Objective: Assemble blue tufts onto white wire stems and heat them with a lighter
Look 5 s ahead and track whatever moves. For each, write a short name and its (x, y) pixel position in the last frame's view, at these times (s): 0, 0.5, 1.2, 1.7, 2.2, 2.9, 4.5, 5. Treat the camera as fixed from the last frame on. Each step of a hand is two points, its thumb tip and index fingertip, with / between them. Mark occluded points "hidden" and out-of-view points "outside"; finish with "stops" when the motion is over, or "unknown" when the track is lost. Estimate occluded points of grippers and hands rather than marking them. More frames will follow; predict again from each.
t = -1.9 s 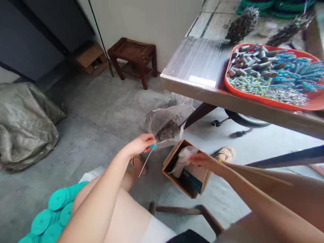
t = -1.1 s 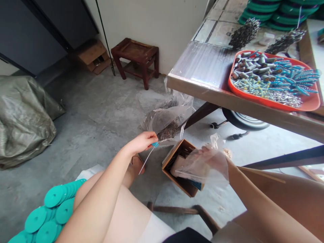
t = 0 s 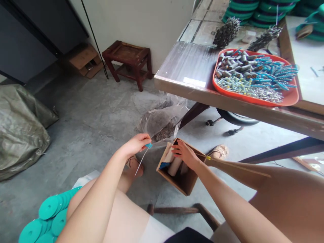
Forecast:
small clear plastic bag: hidden hidden (201, 180) (226, 210) (211, 190) (205, 181) (201, 186) (192, 165)
stack of cardboard pieces and booklets: (168, 159) (175, 165) (171, 161) stops
left hand: (153, 141)/(150, 144) (158, 141)/(154, 144) (192, 188)/(197, 186) (219, 222)/(214, 204) (228, 223)/(212, 205) (198, 178)/(197, 185) (214, 204)/(218, 210) (191, 164)/(191, 170)
right hand: (179, 147)/(177, 145) (181, 154)/(180, 155) (202, 180)/(203, 179) (222, 205)/(219, 200) (211, 199)/(217, 210) (214, 191)/(226, 205) (212, 198)/(201, 188) (231, 197)/(214, 185)

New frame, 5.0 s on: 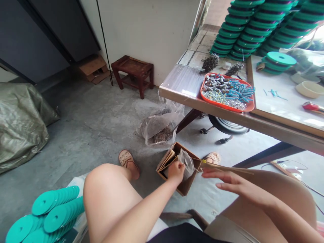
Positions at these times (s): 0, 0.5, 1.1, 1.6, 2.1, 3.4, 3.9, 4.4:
blue tuft bundle with white tie: hidden (175, 164) (185, 176) (190, 209) (187, 205) (133, 155) (118, 159) (104, 163)
small clear plastic bag: (186, 163) (185, 177) hidden hidden hidden hidden hidden hidden
left hand: (185, 163)/(185, 168) (176, 160)/(175, 157) (194, 183)/(184, 170) (200, 214)/(185, 197) (197, 207)/(184, 196) (136, 151)/(134, 153) unknown
right hand: (215, 183)/(203, 176) (185, 164)/(180, 163) (187, 163)/(176, 164) (198, 205)/(186, 200) (195, 221)/(187, 200) (142, 171)/(143, 175) (142, 178)/(142, 180) (141, 178)/(144, 180)

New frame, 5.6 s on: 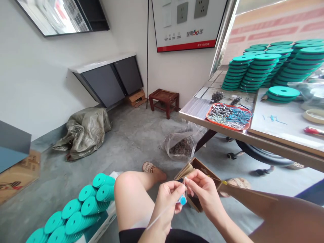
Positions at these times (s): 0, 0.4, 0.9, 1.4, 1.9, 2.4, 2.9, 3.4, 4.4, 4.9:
blue tuft bundle with white tie: (183, 200) (182, 199) (180, 198) (180, 199) (181, 198) (185, 192) (189, 185) (191, 181) (196, 174) (193, 181)
left hand: (187, 183)/(185, 194) (186, 182)/(184, 191) (183, 183)/(181, 191) (185, 182)/(182, 193) (185, 182)/(180, 193) (182, 178)/(182, 188) (180, 185)/(184, 188) (188, 194)/(192, 202) (197, 195)/(195, 207) (187, 194)/(188, 193)
right hand: (185, 178)/(188, 183) (183, 181)/(186, 185) (186, 184)/(181, 187) (185, 187)/(182, 194) (186, 189)/(186, 197) (182, 196)/(175, 193) (193, 182)/(190, 182) (191, 181)/(189, 176) (196, 173)/(195, 173) (195, 178)/(191, 180)

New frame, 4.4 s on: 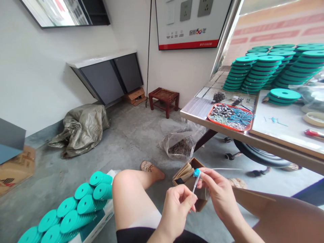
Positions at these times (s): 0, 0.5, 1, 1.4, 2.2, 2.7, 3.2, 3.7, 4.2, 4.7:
blue tuft bundle with white tie: (196, 173) (193, 181) (189, 184) (189, 186) (188, 185) (188, 187) (188, 187) (191, 184) (215, 177) (242, 172)
small bunch of blue strands: hidden hidden hidden hidden hidden hidden hidden (184, 182) (264, 126) (270, 123)
left hand: (198, 195)/(195, 207) (187, 194)/(188, 192) (191, 185)/(190, 181) (189, 180)/(189, 184) (185, 182)/(185, 190) (184, 191)/(184, 196) (181, 191)/(182, 197) (179, 184)/(180, 190) (261, 123)/(257, 126) (266, 115)/(267, 112)
right hand: (197, 173)/(196, 173) (196, 177)/(192, 180) (189, 189)/(192, 185) (189, 187)/(191, 185) (191, 182)/(192, 185) (190, 186)/(192, 188) (190, 184)/(193, 187) (195, 181)/(196, 184) (221, 173)/(220, 178) (256, 168)/(249, 173)

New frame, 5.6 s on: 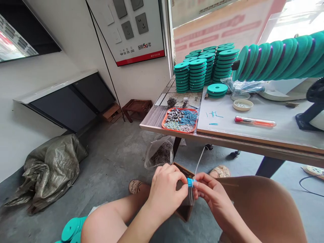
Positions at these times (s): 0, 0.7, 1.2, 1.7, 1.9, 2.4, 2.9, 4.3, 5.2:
blue tuft bundle with white tie: (190, 182) (213, 162) (232, 121) (229, 124) (229, 124) (229, 124) (229, 124) hidden hidden
small bunch of blue strands: (214, 124) (214, 124) (214, 124) (212, 121) (211, 117) (164, 187) (141, 195) (104, 191) (96, 199)
left hand: (185, 184)/(187, 188) (182, 147)/(184, 150) (206, 119)/(207, 121) (209, 119)/(209, 122) (208, 120)/(210, 123) (163, 190)/(155, 187) (137, 198)/(132, 200) (99, 193)/(95, 190) (91, 201)/(86, 199)
right hand: (193, 181)/(194, 183) (220, 161)/(219, 162) (235, 119)/(237, 119) (233, 117)/(231, 116) (243, 115)/(241, 112) (158, 192)/(162, 192) (134, 196)/(139, 205) unknown

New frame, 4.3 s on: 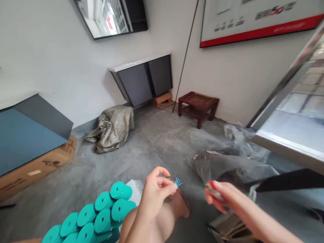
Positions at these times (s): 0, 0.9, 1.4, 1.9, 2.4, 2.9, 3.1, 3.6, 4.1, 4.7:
small bunch of blue strands: (178, 183) (156, 179) (156, 179) (158, 181) (159, 182) (159, 182) (159, 182) (159, 183) (160, 177) (161, 177)
lighter with red button: hidden (163, 179) (163, 179) (163, 179) (163, 179) (163, 179) (163, 179) (163, 179) (168, 170) (174, 172)
left hand: (178, 185)/(169, 176) (154, 179)/(148, 173) (154, 179)/(148, 172) (155, 182)/(150, 174) (156, 183)/(151, 174) (156, 183)/(151, 174) (156, 184)/(152, 174) (157, 184)/(152, 175) (158, 176)/(151, 171) (160, 174)/(152, 171)

